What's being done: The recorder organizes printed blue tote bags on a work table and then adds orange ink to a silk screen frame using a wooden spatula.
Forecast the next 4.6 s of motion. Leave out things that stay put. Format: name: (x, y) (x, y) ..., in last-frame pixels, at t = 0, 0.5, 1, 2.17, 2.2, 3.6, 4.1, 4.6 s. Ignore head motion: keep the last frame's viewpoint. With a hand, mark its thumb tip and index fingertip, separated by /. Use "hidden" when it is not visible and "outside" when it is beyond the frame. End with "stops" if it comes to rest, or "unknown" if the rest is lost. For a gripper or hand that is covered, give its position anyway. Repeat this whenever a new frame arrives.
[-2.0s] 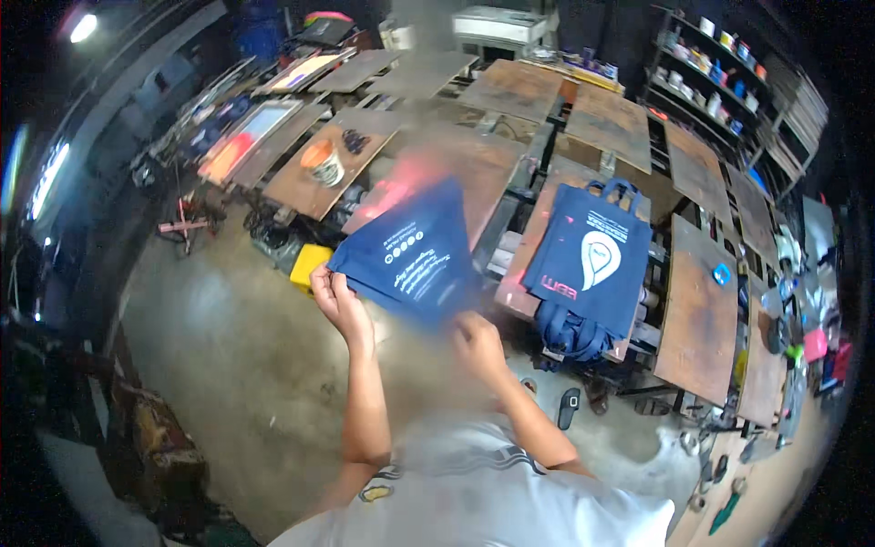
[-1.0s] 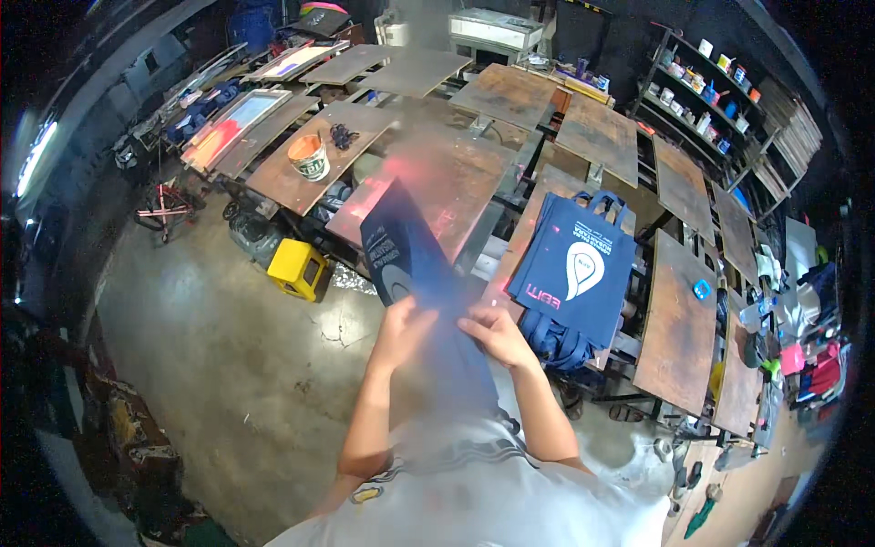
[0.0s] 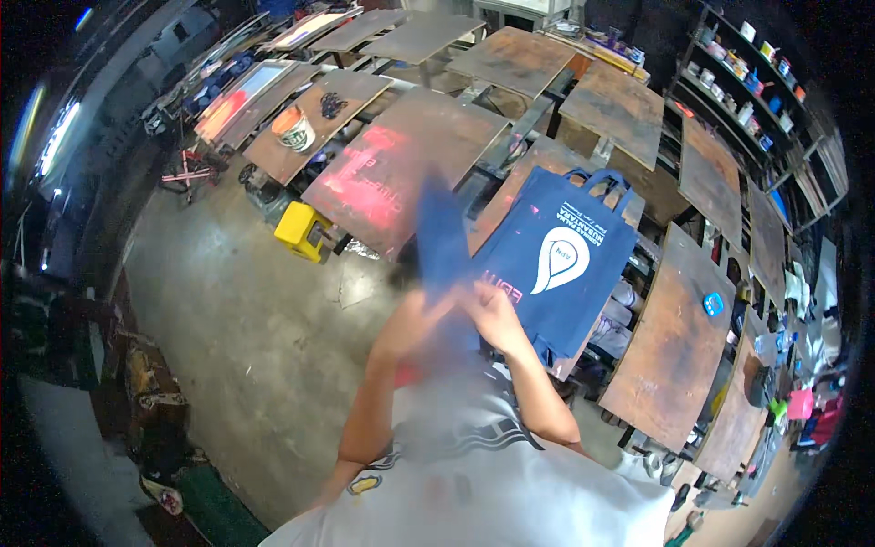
blue printed tote bag: (444, 267) (447, 257) (453, 248) (420, 258) (417, 263) (295, 356) (279, 351) (266, 320)
left hand: (449, 300)/(452, 302) (453, 291)/(460, 302) (448, 272)/(457, 280) (425, 285)/(435, 298) (419, 285)/(430, 296) (294, 364)/(314, 366) (296, 396)/(308, 394) (272, 336)/(296, 340)
right hand: (458, 295)/(456, 302) (461, 280)/(452, 291) (463, 269)/(454, 279) (432, 292)/(425, 298) (431, 291)/(424, 296) (293, 376)/(295, 382) (283, 376)/(291, 386) (268, 344)/(273, 350)

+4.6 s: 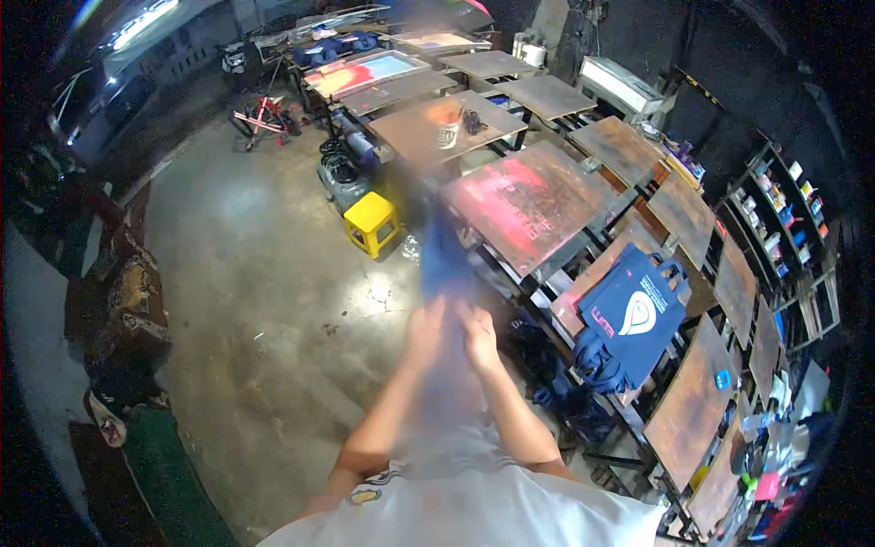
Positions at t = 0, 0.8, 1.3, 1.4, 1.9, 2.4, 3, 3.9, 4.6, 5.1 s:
blue printed tote bag: (446, 280) (507, 247) (522, 248) (526, 246) (527, 239) (508, 239) (440, 197) (397, 217) (492, 228) (555, 235)
left hand: (438, 299)/(449, 312) (505, 244)/(507, 256) (501, 232)/(512, 238) (508, 233)/(514, 242) (526, 212)/(523, 219) (495, 220)/(496, 216) (442, 167)/(449, 171) (437, 178)/(437, 179) (513, 189)/(523, 198) (569, 192)/(570, 199)
right hand: (462, 302)/(449, 312) (520, 244)/(504, 251) (544, 233)/(526, 237) (544, 232)/(528, 238) (534, 210)/(525, 222) (533, 205)/(521, 206) (454, 163)/(448, 172) (445, 180)/(445, 189) (524, 203)/(516, 202) (575, 208)/(570, 205)

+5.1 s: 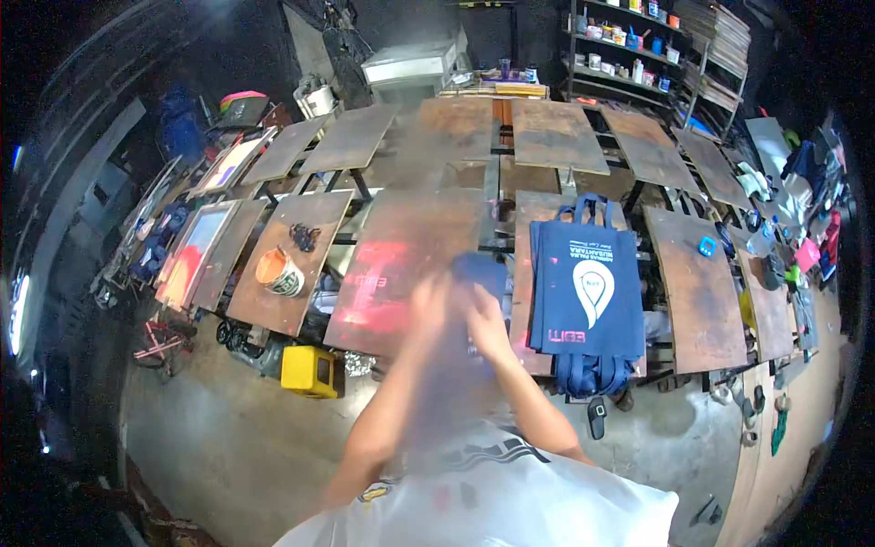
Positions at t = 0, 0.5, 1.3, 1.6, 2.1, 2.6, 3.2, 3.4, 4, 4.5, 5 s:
blue printed tote bag: (458, 335) (444, 287) (328, 294) (329, 307) (381, 304) (505, 323) (487, 310) (469, 307) (440, 347) (418, 315) (417, 283)
left hand: (436, 272)/(443, 270) (435, 282)/(437, 281) (316, 300)/(329, 297) (326, 317)/(326, 308) (348, 380)/(369, 357) (413, 345)/(428, 339) (402, 325)/(405, 309) (396, 343)/(399, 323) (384, 376)/(386, 362) (376, 369)/(375, 356) (410, 332)/(406, 313)
right hand: (455, 296)/(447, 293) (457, 278)/(453, 280) (314, 316)/(319, 307) (331, 327)/(335, 312) (405, 319)/(407, 298) (527, 342)/(518, 332) (577, 311)/(563, 303) (551, 296)/(544, 289) (486, 302)/(489, 302) (466, 253)/(467, 250) (424, 308)/(432, 296)

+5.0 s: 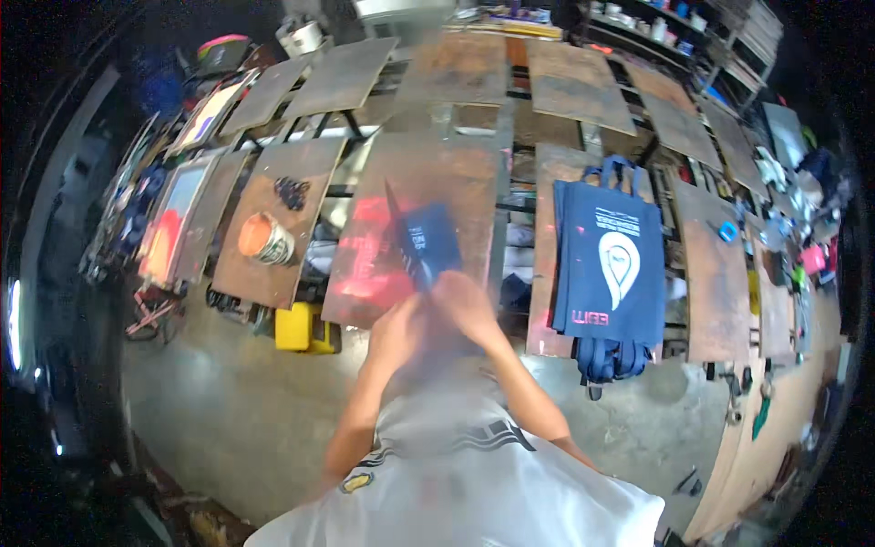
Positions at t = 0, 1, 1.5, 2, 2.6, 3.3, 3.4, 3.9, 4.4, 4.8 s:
blue printed tote bag: (429, 260) (389, 309) (386, 325) (428, 313) (509, 407) (554, 426) (556, 428) (555, 445) (545, 434) (520, 408)
left hand: (423, 320)/(417, 296) (357, 288)/(350, 271) (366, 269)/(366, 249) (444, 334)/(452, 315) (506, 389)/(509, 379) (553, 405)/(564, 393) (555, 407)/(568, 396) (567, 431)/(570, 414) (558, 420)/(555, 397) (526, 367)/(512, 365)
right hand: (438, 292)/(447, 275) (358, 358)/(373, 357) (372, 381)/(385, 372) (467, 357)/(474, 335) (523, 393)/(518, 389) (567, 401)/(568, 394) (570, 401)/(572, 392) (570, 402)/(566, 389) (553, 401)/(546, 397) (540, 372)/(533, 366)

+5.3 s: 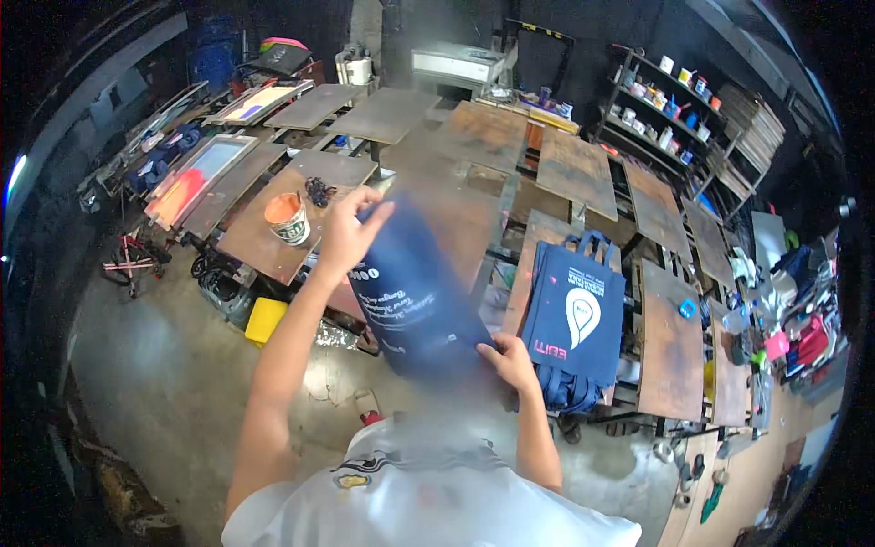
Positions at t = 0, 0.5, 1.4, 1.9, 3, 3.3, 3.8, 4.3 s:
blue printed tote bag: (413, 301) (382, 287) (408, 281) (417, 280) (413, 290) stops
left hand: (389, 209)/(379, 207) (330, 235)/(335, 233) (340, 318)/(348, 308) (381, 295)/(387, 280) (395, 302)/(384, 277) (395, 282)/(391, 257) (405, 265)/(403, 242) (366, 278)/(374, 256)
right hand: (480, 348)/(481, 344) (481, 290)/(484, 287) (470, 335)/(466, 328) (418, 312)/(423, 293) (431, 269)/(441, 249) (430, 270)/(441, 249) (430, 274)/(443, 255) (411, 313)/(431, 295)

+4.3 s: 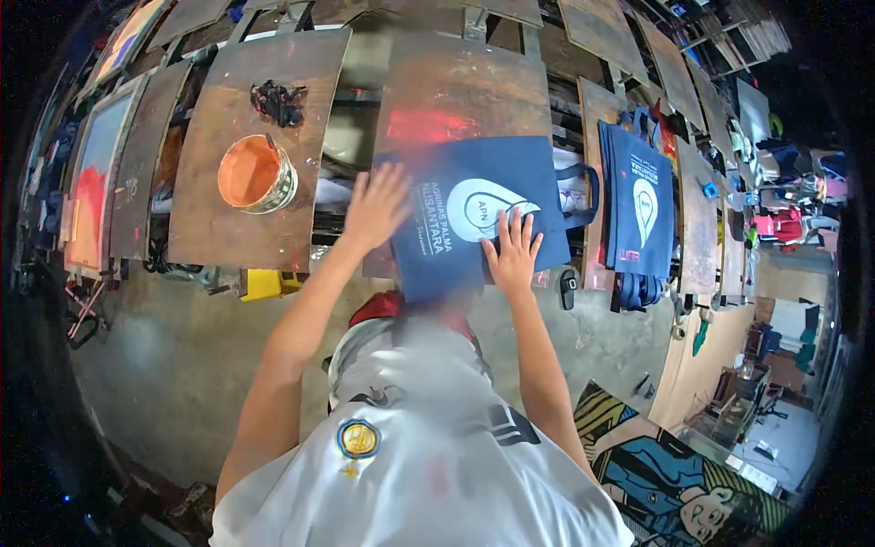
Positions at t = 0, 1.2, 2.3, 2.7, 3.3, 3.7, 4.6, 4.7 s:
blue printed tote bag: (476, 213) (491, 264) (617, 269) (577, 205) (424, 201) (412, 197) (428, 195) (450, 179)
left hand: (411, 210)/(411, 176) (481, 290)/(471, 279) (482, 297)/(470, 276) (391, 215)/(393, 197) (341, 249)/(362, 247) (351, 258)/(342, 244) (446, 307)/(448, 284) (487, 326)/(493, 306)
right hand: (485, 241)/(505, 213) (521, 279)/(504, 266) (693, 207)/(694, 193) (600, 324)/(606, 321) (385, 277)/(384, 261) (466, 251)/(470, 233) (477, 252)/(460, 250) (491, 245)/(470, 241)

